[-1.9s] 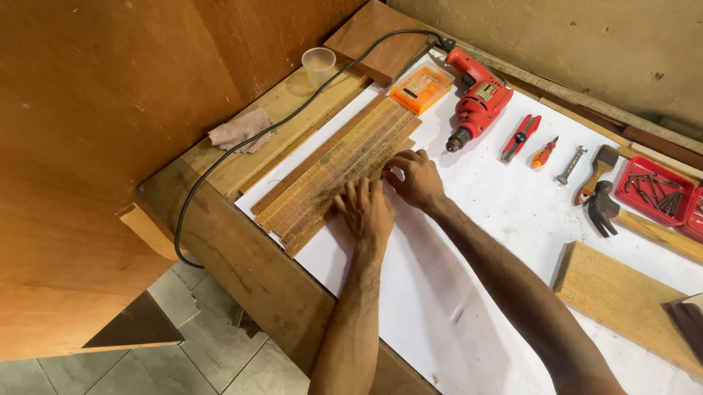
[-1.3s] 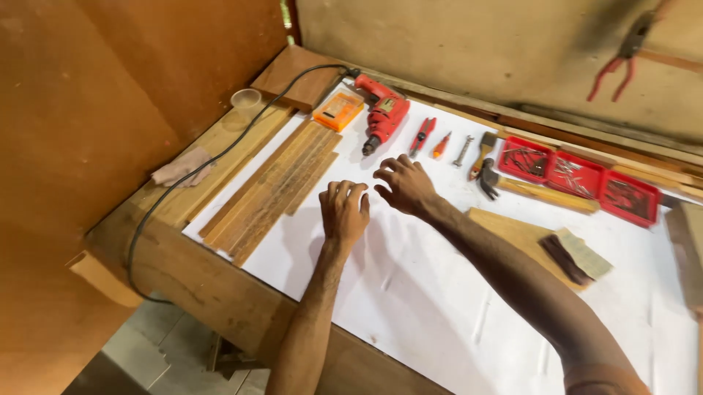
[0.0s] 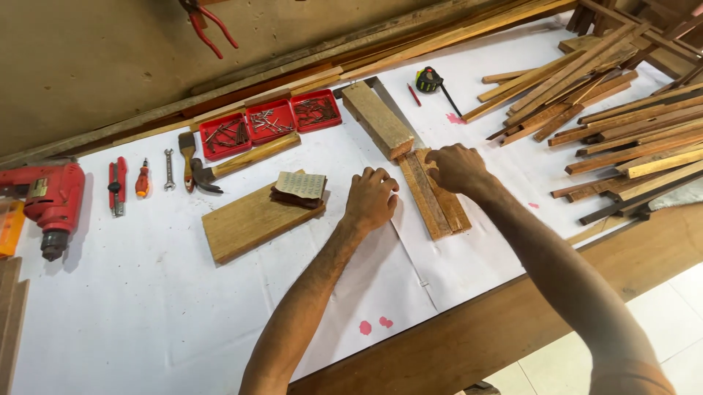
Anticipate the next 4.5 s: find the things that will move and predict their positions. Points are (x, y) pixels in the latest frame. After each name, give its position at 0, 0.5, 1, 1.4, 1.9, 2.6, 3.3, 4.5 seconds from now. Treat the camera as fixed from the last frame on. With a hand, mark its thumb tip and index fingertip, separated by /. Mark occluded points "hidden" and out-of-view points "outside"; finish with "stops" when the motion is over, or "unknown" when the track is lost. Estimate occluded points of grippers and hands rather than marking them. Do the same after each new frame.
folded sandpaper: (299, 188) (299, 188) (299, 188) (299, 188) (298, 188) (328, 171) (317, 176) (320, 155)
short thin wooden strip: (449, 201) (457, 180) (466, 172) (389, 176) (240, 217) (253, 199) (253, 177) hidden
left hand: (394, 199)/(394, 191) (433, 203)/(422, 173) (432, 205)/(424, 176) (396, 181)/(385, 166) (274, 215)/(258, 195) (302, 202)/(291, 190) (304, 195)/(300, 190) (306, 193)/(301, 190)
right hand: (429, 174)/(428, 163) (426, 176)/(438, 162) (443, 166)/(444, 162) (390, 160)/(392, 159) (298, 201)/(294, 182) (320, 178)/(320, 164) (307, 181)/(308, 173) (313, 159)/(314, 154)

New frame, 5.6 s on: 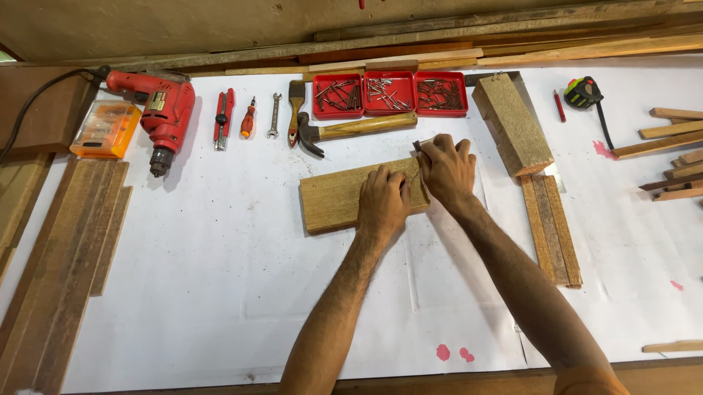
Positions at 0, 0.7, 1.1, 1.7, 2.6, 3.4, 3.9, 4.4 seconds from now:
folded sandpaper: (424, 148) (421, 140) (410, 167) (419, 149) (428, 138) (389, 175) (366, 174) (398, 176)
short thin wooden strip: hidden hidden (403, 174) (403, 176) (404, 178) (363, 184) (355, 185) (365, 185)
left hand: (408, 186)/(402, 180) (406, 185)/(401, 179) (406, 188)/(398, 180) (404, 187)/(398, 180) (404, 189)/(399, 177) (353, 180)/(349, 179) (351, 181)/(345, 179) (341, 177)/(348, 176)
right hand: (417, 157)/(423, 152) (419, 146)/(422, 141) (406, 178)/(407, 170) (413, 159)/(417, 153) (425, 143)/(429, 136) (393, 195)/(387, 183) (372, 198)/(365, 184) (405, 199)/(399, 187)

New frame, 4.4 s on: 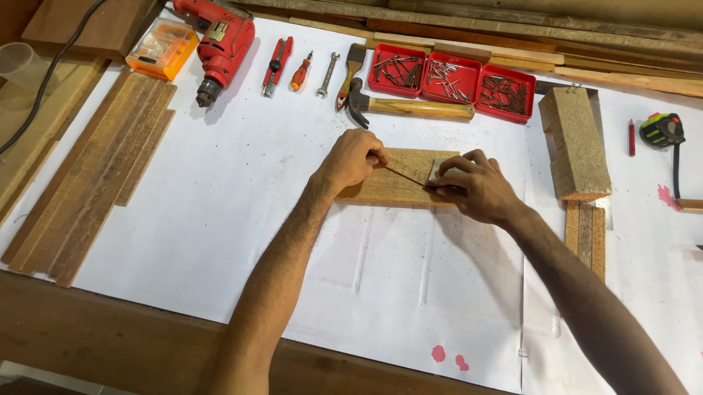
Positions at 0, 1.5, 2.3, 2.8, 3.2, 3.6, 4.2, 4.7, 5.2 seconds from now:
folded sandpaper: (437, 173) (382, 158) (396, 163) (457, 193) (469, 184) (400, 164) (381, 136) (385, 149) (378, 131)
short thin wooden strip: (400, 174) (366, 163) (378, 169) (407, 179) (409, 190) (396, 191) stops
left hand: (378, 160)/(385, 161) (351, 147)/(359, 138) (358, 158)/(361, 155) (372, 172)/(374, 158) (428, 213)/(426, 199) (406, 211)/(393, 186) (402, 215)/(385, 191) (400, 214)/(387, 193) (400, 211)/(386, 181)
right hand: (438, 198)/(434, 185) (385, 180)/(380, 167) (396, 187)/(392, 172) (459, 210)/(455, 198) (467, 200)/(464, 189) (397, 175)/(397, 163) (377, 149)/(379, 140) (380, 162)/(385, 152) (376, 143)/(377, 134)

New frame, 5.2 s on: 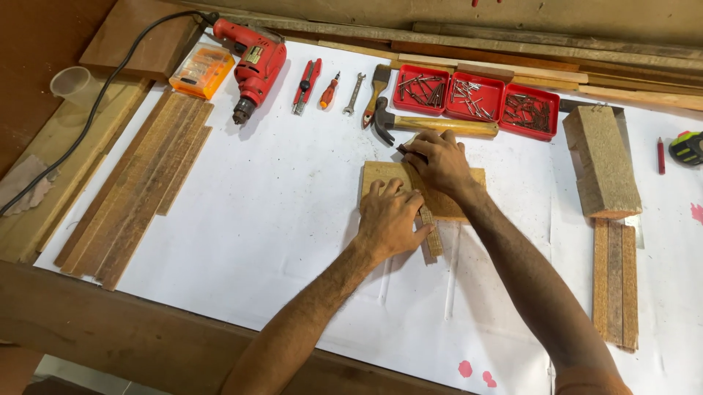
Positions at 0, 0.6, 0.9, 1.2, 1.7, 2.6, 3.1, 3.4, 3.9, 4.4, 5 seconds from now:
folded sandpaper: (409, 148) (417, 163) (411, 149) (437, 161) (419, 171) (401, 187) (403, 142) (404, 159) (405, 156) (406, 146) (462, 188)
short thin wooden strip: (423, 206) (429, 203) (423, 206) (421, 198) (410, 203) (393, 196) (394, 194) (395, 197) (396, 195) (397, 197) (429, 202)
left hand: (431, 229)/(417, 198) (443, 227)/(422, 204) (447, 231)/(418, 203) (418, 219)/(409, 201) (413, 216)/(406, 215) (393, 208)/(389, 202) (394, 205)/(388, 200) (394, 206)/(390, 203) (395, 205)/(389, 200) (395, 208)/(390, 206) (426, 204)/(427, 194)
right hand: (406, 160)/(407, 151) (416, 177)/(418, 165) (408, 154)/(413, 150) (436, 166)/(433, 157) (420, 185)/(419, 171) (399, 202)/(398, 188) (403, 144)/(405, 139) (400, 173)/(402, 163) (401, 168)/(405, 161) (401, 153)/(406, 149) (461, 198)/(462, 190)

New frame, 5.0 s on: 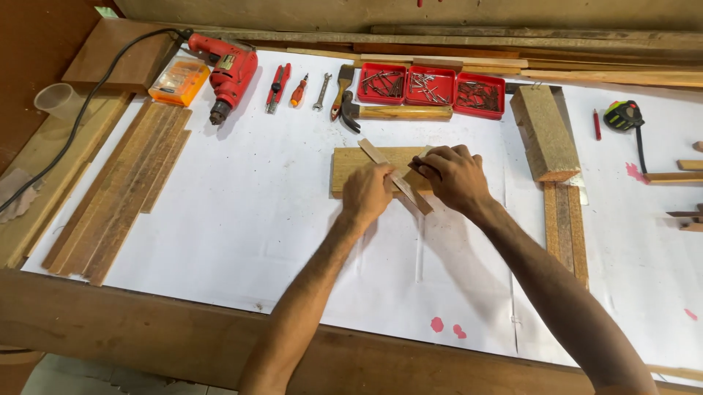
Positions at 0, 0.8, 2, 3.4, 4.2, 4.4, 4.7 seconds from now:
folded sandpaper: (422, 160) (390, 164) (400, 165) (430, 157) (387, 162) stops
short thin wooden strip: (395, 177) (386, 176) (388, 169) (393, 182) (260, 165) (219, 155) (182, 159)
left hand: (392, 179)/(393, 171) (375, 163)/(380, 161) (373, 157)/(380, 159) (369, 178)/(369, 174) (223, 169)/(219, 170) (195, 168)/(177, 164) (155, 173)/(146, 173)
right hand: (422, 169)/(422, 162) (392, 180)/(390, 167) (402, 182)/(399, 168) (430, 165)/(433, 156) (275, 178)/(278, 172) (234, 150)/(230, 146) (187, 147)/(177, 143)

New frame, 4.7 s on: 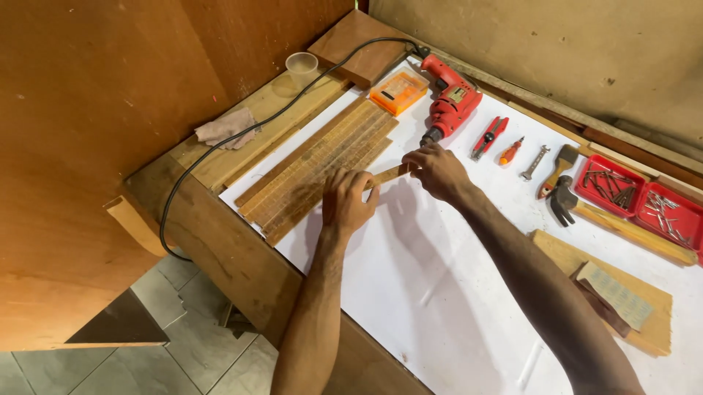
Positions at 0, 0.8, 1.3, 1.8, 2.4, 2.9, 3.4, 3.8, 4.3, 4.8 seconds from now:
folded sandpaper: (611, 298) (611, 298) (597, 302) (582, 306) (650, 324) outside outside outside outside (677, 324)
short thin wooden strip: (388, 174) (378, 167) (363, 173) stops
short thin wooden strip: outside outside outside outside outside outside outside outside (679, 356) (650, 331)
left hand: (376, 185)/(370, 181) (370, 183)/(368, 176) (395, 190)/(395, 179) (543, 284)/(548, 274) (673, 343)/(683, 333) outside outside outside (695, 358)/(682, 338) (651, 334)/(639, 318)
right hand: (409, 171)/(403, 164) (392, 153)/(393, 153) (426, 184)/(425, 175) (566, 299)/(576, 270) (675, 343)/(691, 335) outside outside outside outside (675, 337)/(699, 323)

